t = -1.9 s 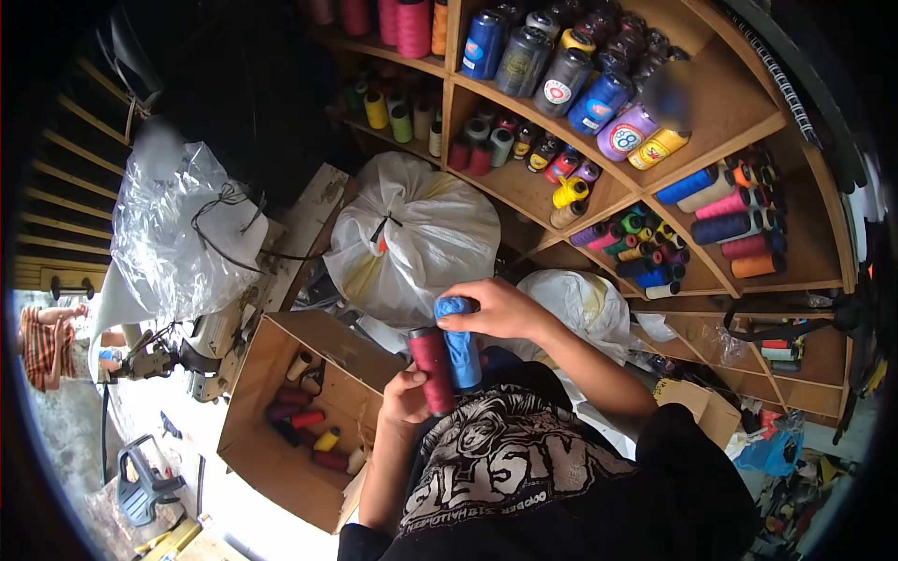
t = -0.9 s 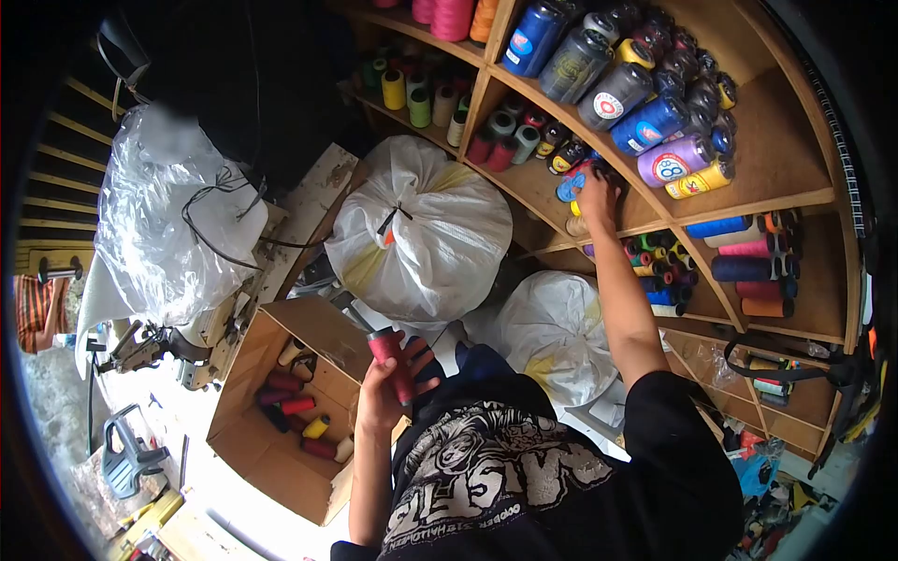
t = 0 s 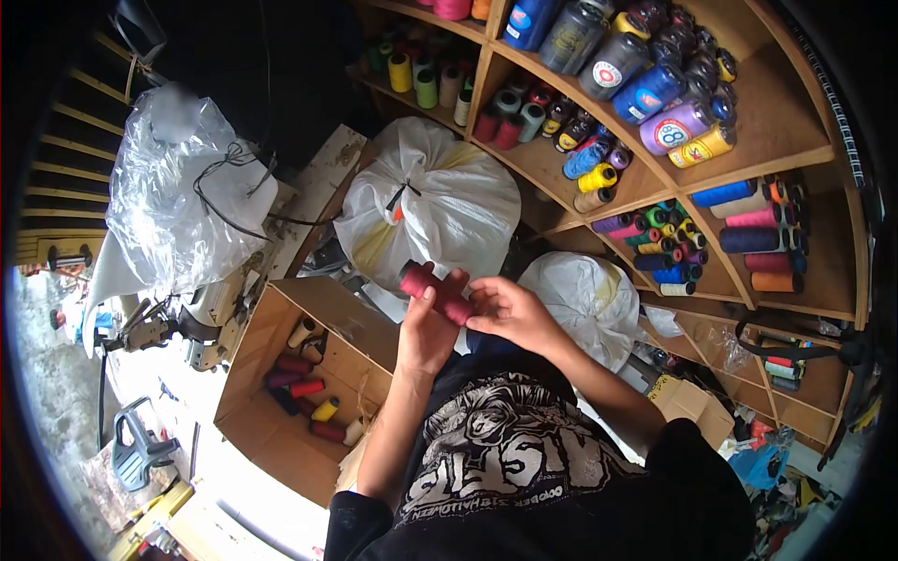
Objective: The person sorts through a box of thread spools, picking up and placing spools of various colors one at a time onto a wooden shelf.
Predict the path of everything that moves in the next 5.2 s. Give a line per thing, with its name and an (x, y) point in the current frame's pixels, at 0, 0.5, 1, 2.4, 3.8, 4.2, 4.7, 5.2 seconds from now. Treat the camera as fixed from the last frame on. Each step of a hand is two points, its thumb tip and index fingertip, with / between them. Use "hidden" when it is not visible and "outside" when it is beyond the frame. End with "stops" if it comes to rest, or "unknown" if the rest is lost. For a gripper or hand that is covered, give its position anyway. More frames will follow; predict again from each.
dark red thread spool: (436, 293) (430, 302) (431, 309) (577, 185) stops
bright red thread spool: (307, 387) (307, 387) (307, 387) (307, 387) (314, 391) (336, 378) (353, 315) (382, 300)
left hand: (429, 291)/(431, 266) (416, 308)/(423, 266) (418, 320)/(423, 278) (428, 323)/(388, 288) (313, 379)/(314, 383) (317, 396)/(317, 363) (288, 342)/(284, 339) (306, 351)/(291, 347)
right hand: (471, 326)/(469, 289) (482, 318)/(475, 296) (481, 316)/(479, 310) (580, 183)/(591, 171) (513, 309)/(511, 290) (322, 387)/(302, 360) (341, 330)/(329, 300) (376, 310)/(367, 282)

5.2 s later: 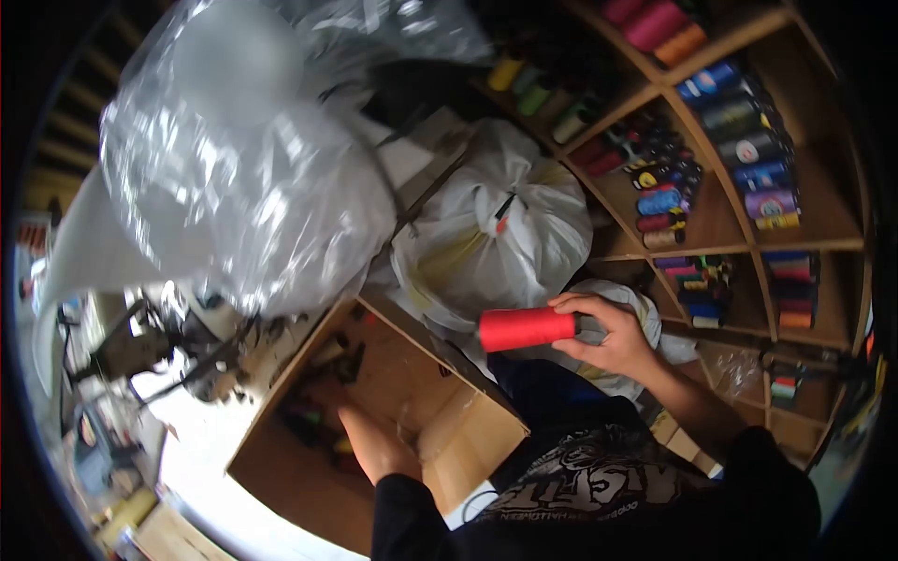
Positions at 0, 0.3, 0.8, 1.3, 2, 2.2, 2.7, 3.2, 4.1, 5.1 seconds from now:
bright red thread spool: (529, 328) (640, 245) (644, 188) stops
large crimson thread spool: hidden (315, 404) (404, 423) (482, 365) (646, 217) (641, 177) (629, 173) stops
cream thread spool: (330, 352) (330, 352) (330, 352) (330, 352) (330, 352) (330, 352) (330, 352) (330, 352) (332, 349) (552, 347)
left hand: (328, 369)/(309, 364) (331, 407)/(324, 397) (430, 467)/(409, 393) (520, 396)/(496, 331) (664, 254)/(603, 245) (640, 269)/(584, 257) (592, 269)/(556, 249) (303, 374)/(307, 368) (343, 339)/(334, 336) (376, 343)/(375, 337)
right hand: (561, 344)/(562, 310) (657, 260)/(666, 238) (658, 190)/(663, 174) (655, 181)/(663, 168) (675, 231)/(686, 214) (656, 183)/(664, 173) (645, 174)/(651, 164) (607, 273)/(607, 267) (584, 337)/(584, 330) (572, 329)/(560, 306)

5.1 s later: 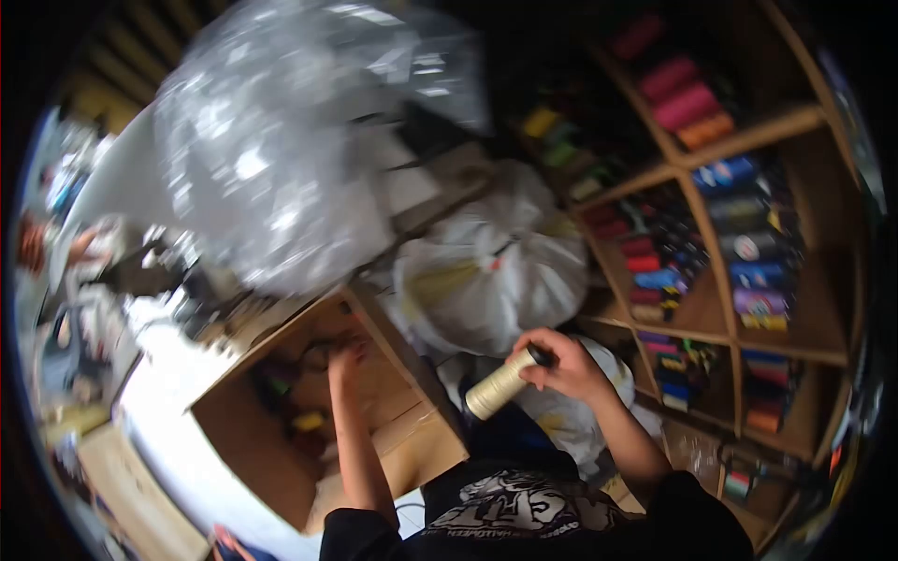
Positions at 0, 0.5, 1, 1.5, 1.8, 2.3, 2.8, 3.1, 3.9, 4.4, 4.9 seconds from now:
cream thread spool: (502, 384) (643, 297) (641, 281) stops
slim dark red thread spool: hidden hidden (330, 389) (517, 363) (589, 350) (629, 265) stops
beige thread spool: (335, 449) (335, 449) (335, 449) (335, 449) (335, 449) (335, 449) (335, 449) (335, 449) (394, 440) (487, 416) (630, 300)
left hand: (356, 337)/(358, 332) (383, 322)/(379, 317) (349, 409)/(341, 383) (545, 400)/(543, 357) (585, 379)/(589, 339) (547, 370)/(540, 332) (366, 383)/(381, 388) (300, 422)/(297, 421) (343, 440)/(339, 434) (478, 436)/(460, 347) (550, 381)/(544, 318)
right hand: (522, 374)/(519, 351) (652, 303)/(661, 288) (652, 285)/(661, 276) (647, 313)/(639, 291) (637, 363)/(635, 339) (646, 268)/(653, 257) (646, 281)/(652, 271) (560, 365)/(560, 357) (552, 377)/(550, 362) (540, 418)/(539, 380) (636, 312)/(646, 293)

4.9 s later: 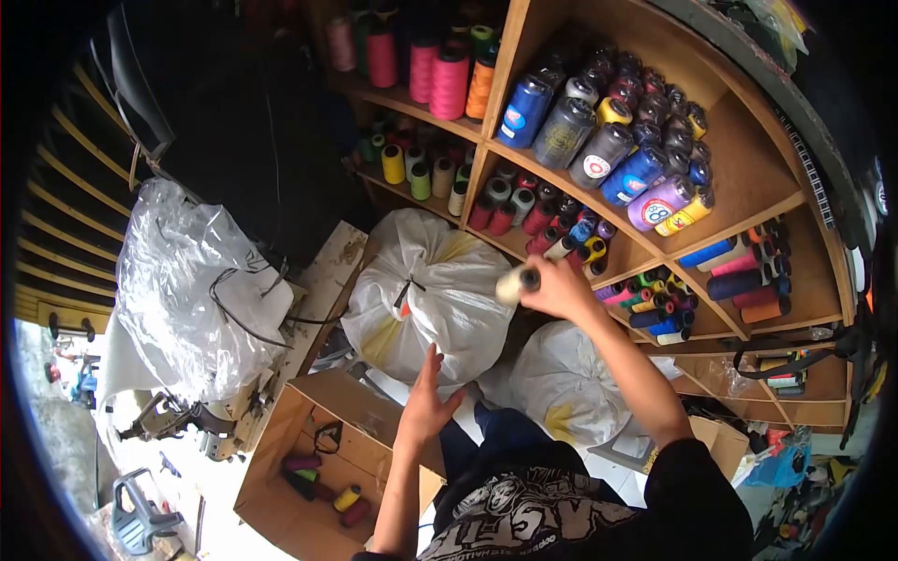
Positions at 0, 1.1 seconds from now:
beige thread spool: (516, 285) (497, 245)
left hand: (464, 393)/(430, 344) (299, 477)/(298, 472)
right hand: (523, 294)/(530, 269) (519, 240)/(515, 231)

